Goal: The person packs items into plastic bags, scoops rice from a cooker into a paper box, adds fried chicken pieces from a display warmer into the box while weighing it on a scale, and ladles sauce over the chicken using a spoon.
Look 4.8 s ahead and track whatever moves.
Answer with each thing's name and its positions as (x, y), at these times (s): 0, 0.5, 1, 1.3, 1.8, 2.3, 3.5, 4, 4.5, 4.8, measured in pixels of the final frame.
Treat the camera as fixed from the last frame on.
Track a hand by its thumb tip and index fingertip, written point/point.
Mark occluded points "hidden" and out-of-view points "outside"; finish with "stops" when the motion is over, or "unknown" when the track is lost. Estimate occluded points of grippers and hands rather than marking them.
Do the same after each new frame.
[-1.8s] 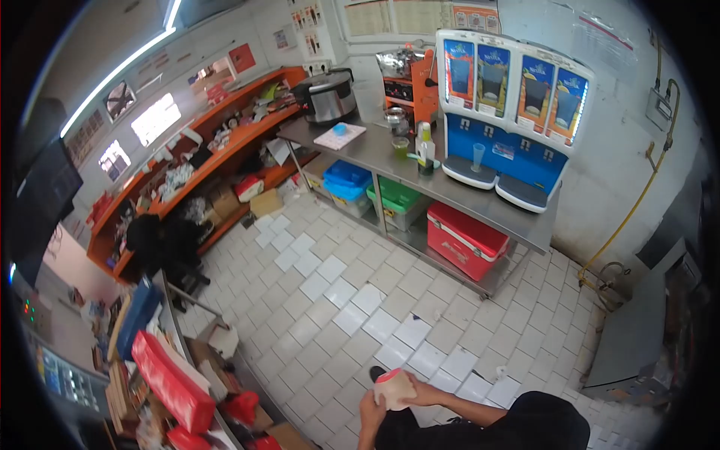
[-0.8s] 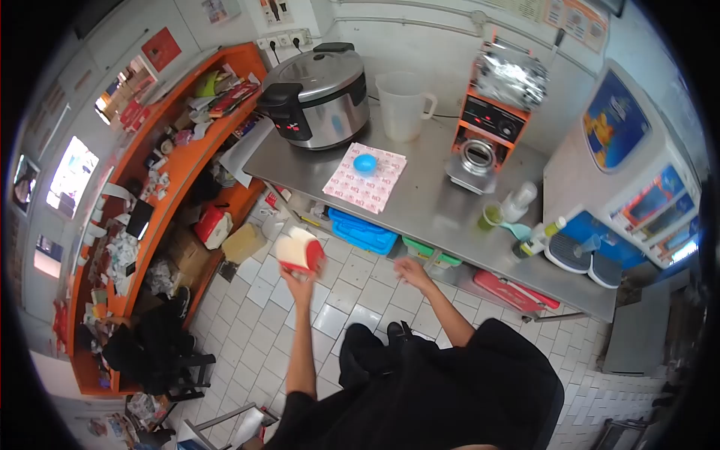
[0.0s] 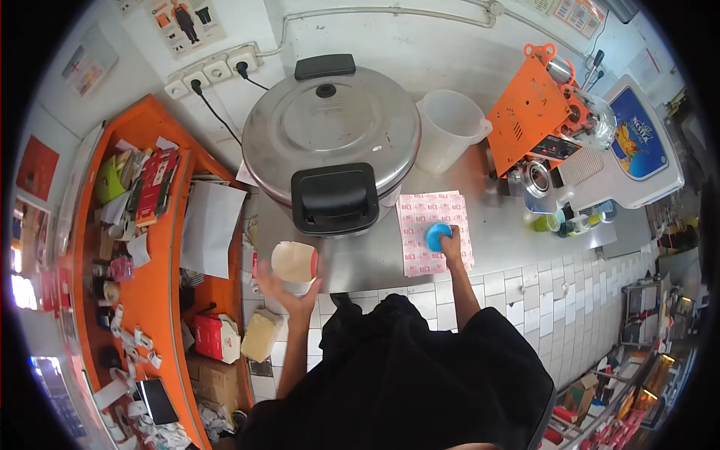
small blue rice scoop bowl: (439, 236) (404, 257) (319, 268) (319, 272) (356, 288) (422, 258) (308, 157) (316, 172) (312, 142) (317, 153)
rice cooker lid: (331, 129) (332, 129) (333, 131) (332, 115) outside outside outside stops
left hand: (322, 277)/(278, 268) (325, 237)/(327, 221) (317, 235)/(327, 224) (310, 207)/(306, 193) outside outside (346, 237)/(327, 237) stops
right hand: (440, 235)/(444, 227) (404, 252)/(401, 245) (330, 251)/(323, 248) (330, 256)/(322, 252) (369, 281)/(361, 270) (438, 251)/(428, 242) (303, 166)/(311, 152) (310, 180)/(318, 175) (316, 153)/(311, 128) (313, 162)/(315, 143)

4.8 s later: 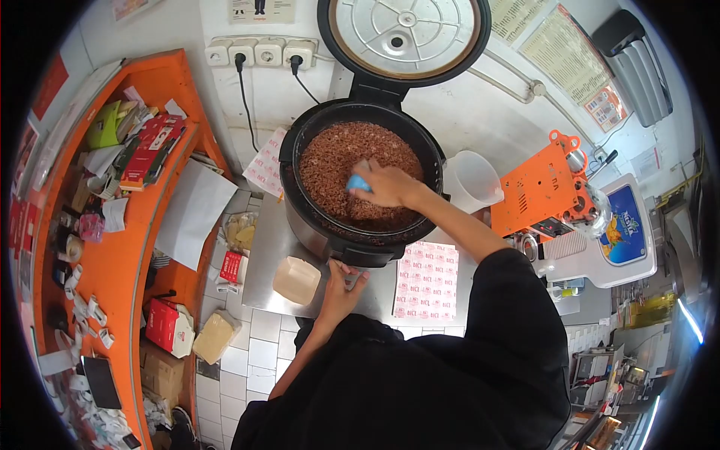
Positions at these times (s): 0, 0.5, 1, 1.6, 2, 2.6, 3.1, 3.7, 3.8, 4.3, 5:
red and white paper box: (297, 280) (297, 280) (297, 280) (297, 280) (297, 280) (297, 280) (297, 280) (297, 280) (297, 280) (288, 287) (267, 288)
small blue rice scoop bowl: (359, 183) (367, 214) (352, 176) (356, 194) (368, 214) (357, 190) (359, 214) (371, 172) (378, 165) (328, 282) (302, 288)
left hand: (367, 275)/(346, 270) (367, 275)/(346, 270) (366, 276)/(346, 271) (366, 276)/(346, 271) (365, 276)/(346, 271) (364, 275)/(346, 271) (365, 274)/(346, 271) (296, 313)/(254, 291) (307, 318)/(261, 286) (304, 308)/(268, 283) (287, 307)/(248, 294)
right hand: (355, 192)/(359, 172) (350, 204)/(356, 206) (351, 182)/(350, 164) (351, 201)/(355, 185) (352, 204)/(354, 207) (351, 193)/(355, 180) (343, 214)/(343, 214) (379, 146)/(365, 170) (391, 141)/(372, 165) (339, 248)/(318, 266) (296, 290)/(302, 263)

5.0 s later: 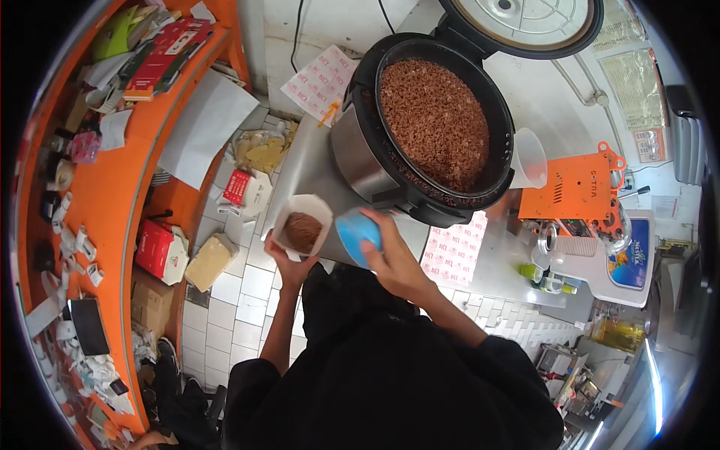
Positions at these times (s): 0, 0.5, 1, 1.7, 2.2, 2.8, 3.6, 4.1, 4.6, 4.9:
red and white paper box: (302, 226) (347, 264) (470, 373) (495, 389) (481, 366) (466, 331) (469, 361) (480, 388) (515, 389) (520, 402)
small blue rice scoop bowl: (358, 237) (455, 225) (455, 225) (455, 225) (455, 225) (455, 225) (455, 225) (455, 225) (455, 225) hidden
rice cooker lid: (523, 13) (523, 13) (523, 13) (523, 13) (523, 13) (552, 6) (606, 93) (556, 257) (583, 336) hidden
left hand: (320, 250)/(276, 230) (353, 281)/(320, 249) (454, 379)/(479, 351) (464, 346)/(471, 334) (495, 344)/(494, 336) unknown
right hand: (364, 243)/(370, 211) (462, 250)/(455, 247) (490, 370)/(479, 352) (495, 395)/(497, 384) (481, 372)/(483, 361) (476, 337)/(474, 320) (475, 367)/(474, 350) (487, 391)/(490, 380) (520, 393)/(521, 382) (522, 407)/(526, 396)

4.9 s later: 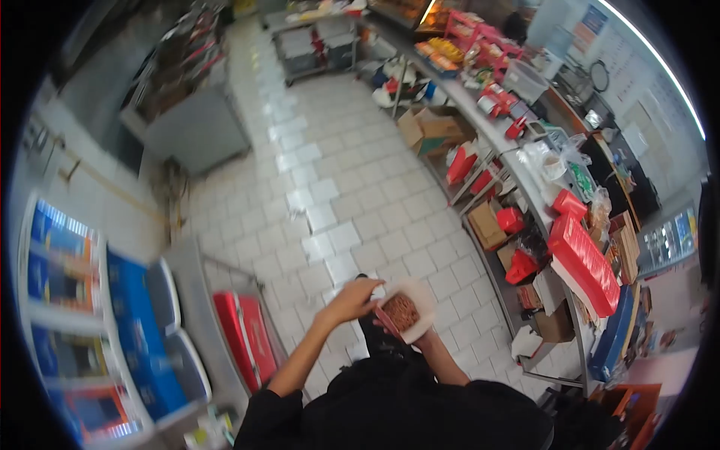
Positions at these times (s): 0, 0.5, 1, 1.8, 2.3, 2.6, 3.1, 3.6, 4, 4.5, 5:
red and white paper box: (404, 312) (344, 137) (315, 61) (355, 21) (372, 13) stops
clear plastic glove: hidden hidden hidden outside (332, 3) outside outside outside outside outside outside
left hand: (380, 302)/(381, 284) (327, 133)/(328, 127) (309, 59)/(306, 57) (333, 14)/(332, 15) (338, 12)/(337, 13) (342, 3)/(344, 6) outside/(361, 2) (359, 1)/(362, 2) (356, 4)/(359, 6) (351, 4)/(353, 7) (344, 7)/(345, 9)
right hand: (415, 294)/(385, 298) (337, 115)/(324, 129) (329, 46)/(320, 58) (359, 15)/(357, 19) (364, 13)/(373, 17) (345, 4)/(348, 5) (356, 1)/(359, 1) outside (351, 0)/(353, 0) (346, 1)/(347, 2) (341, 2)/(343, 2)

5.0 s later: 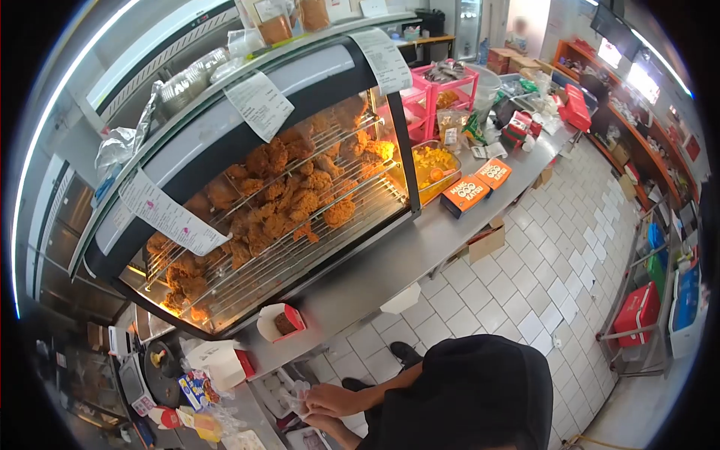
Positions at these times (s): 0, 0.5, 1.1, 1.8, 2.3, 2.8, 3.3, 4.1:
clear plastic glove: (298, 398) (309, 412) (295, 399) (283, 412) (272, 410) (278, 422) (285, 420) outside
left hand: (304, 400)/(302, 395) (322, 411)/(319, 407) (299, 414)/(296, 400) (318, 409)/(306, 401) (285, 418)/(272, 414) (292, 420)/(280, 417) (289, 424)/(283, 412) outside
right hand: (314, 414)/(311, 408) (331, 414)/(324, 409) (328, 413)/(321, 411) (308, 412)/(304, 407) (309, 411)/(298, 400) (309, 416)/(308, 414) (324, 415)/(322, 414) (298, 342)/(304, 325)

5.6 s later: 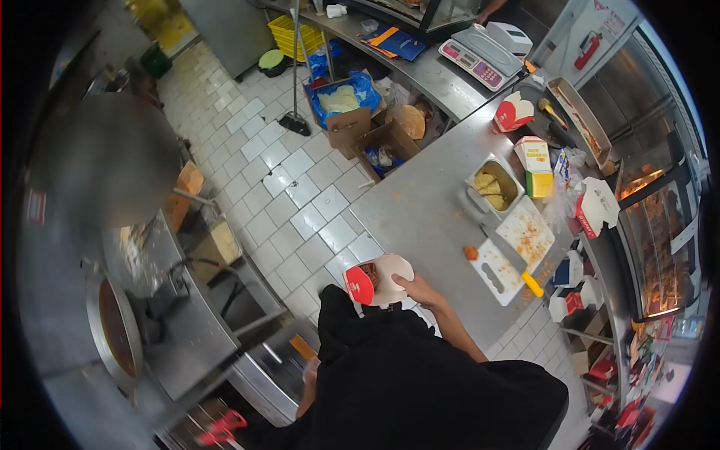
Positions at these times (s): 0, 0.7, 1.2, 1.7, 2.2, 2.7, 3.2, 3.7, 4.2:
red and white paper box: (378, 280) (364, 70) (385, 130) (380, 156) (385, 146) (370, 79) (440, 48) (451, 47) (482, 24)
left hand: (311, 350)/(316, 350) (247, 128)/(249, 130) (330, 99)/(332, 103) (318, 129)/(319, 134) (313, 124)/(314, 129) (333, 101)/(336, 103) (331, 67)/(331, 72) (304, 68)/(304, 74) (303, 65)/(303, 72)
right hand: (394, 273)/(391, 270) (403, 82)/(412, 84) (394, 127)/(403, 133) (378, 164)/(388, 163) (392, 152)/(392, 156) (384, 87)/(382, 91) (433, 62)/(437, 66) (436, 47)/(456, 56) (469, 26)/(494, 33)

